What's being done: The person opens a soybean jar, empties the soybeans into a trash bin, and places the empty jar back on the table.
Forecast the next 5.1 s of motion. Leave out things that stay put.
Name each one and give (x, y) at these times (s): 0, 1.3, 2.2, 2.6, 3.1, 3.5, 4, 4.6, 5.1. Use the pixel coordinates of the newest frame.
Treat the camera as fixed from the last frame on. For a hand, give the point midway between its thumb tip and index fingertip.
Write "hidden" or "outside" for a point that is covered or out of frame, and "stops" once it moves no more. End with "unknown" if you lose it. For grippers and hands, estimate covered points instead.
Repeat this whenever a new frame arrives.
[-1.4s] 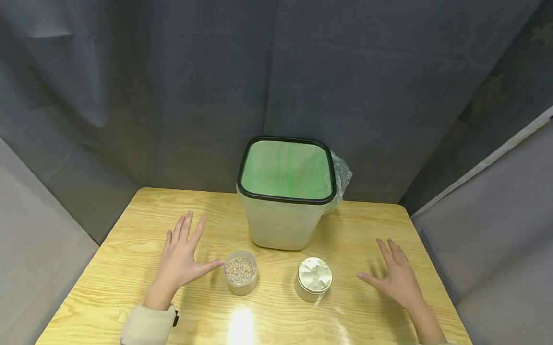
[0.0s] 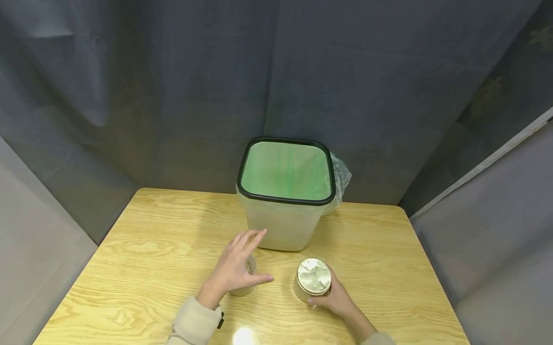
large clear plastic jar: (312, 287) (307, 285) (314, 273) (317, 268) (320, 266) stops
gold metal lid: (314, 275) (306, 273) (301, 266) (301, 261) (303, 259) (303, 259) (302, 255) (302, 257) (305, 263)
left hand: (278, 251) (297, 254) (309, 258) (312, 259) (316, 257) (316, 258) (316, 249) (315, 254) (316, 261)
right hand: (321, 277) (311, 274) (311, 267) (316, 262) (319, 260) stops

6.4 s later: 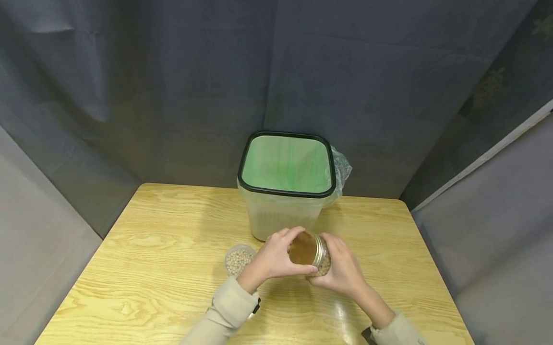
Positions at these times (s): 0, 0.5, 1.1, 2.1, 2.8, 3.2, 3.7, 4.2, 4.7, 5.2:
large clear plastic jar: (322, 260) (322, 261) (319, 260) (320, 252) (338, 248) (342, 247) (343, 247) (345, 245) stops
gold metal lid: (304, 251) (306, 252) (307, 251) (287, 238) (292, 257) (296, 271) (292, 275) stops
left hand: (319, 247) (320, 253) (319, 248) (301, 231) (303, 252) (304, 266) (302, 272) (303, 262) (303, 251) (297, 238)
right hand: (320, 253) (321, 254) (321, 251) (326, 251) (344, 247) (349, 246) (350, 246) (352, 245) stops

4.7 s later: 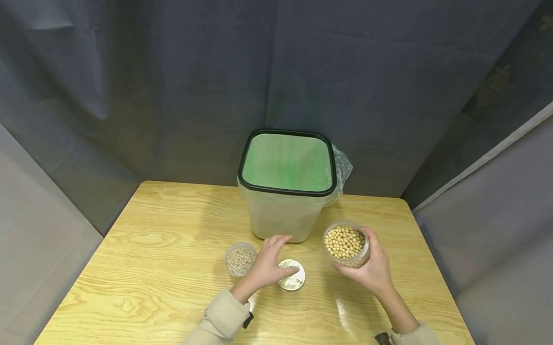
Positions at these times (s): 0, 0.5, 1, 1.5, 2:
left hand: (303, 250) (297, 237) (280, 219) (256, 180) (257, 170)

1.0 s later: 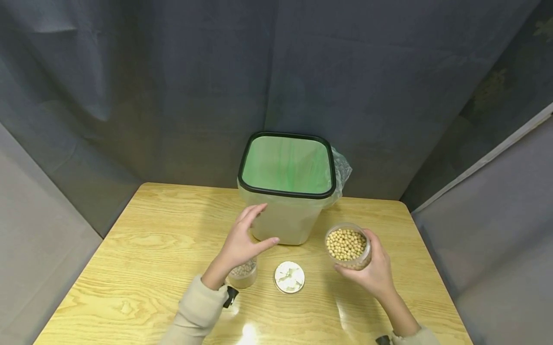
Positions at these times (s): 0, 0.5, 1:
left hand: (280, 220) (256, 182) (257, 172)

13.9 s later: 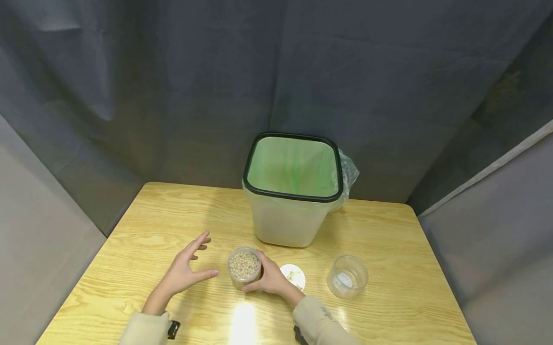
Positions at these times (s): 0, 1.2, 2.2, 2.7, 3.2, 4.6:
small clear jar of soybeans: (246, 271) (255, 274) (257, 274) (257, 273) (258, 272) (262, 263)
left hand: (223, 249) (257, 260) (262, 263) (260, 255) (261, 259) (257, 251)
right hand: (254, 265) (260, 270) (261, 270) (263, 266) (263, 268) (266, 261)

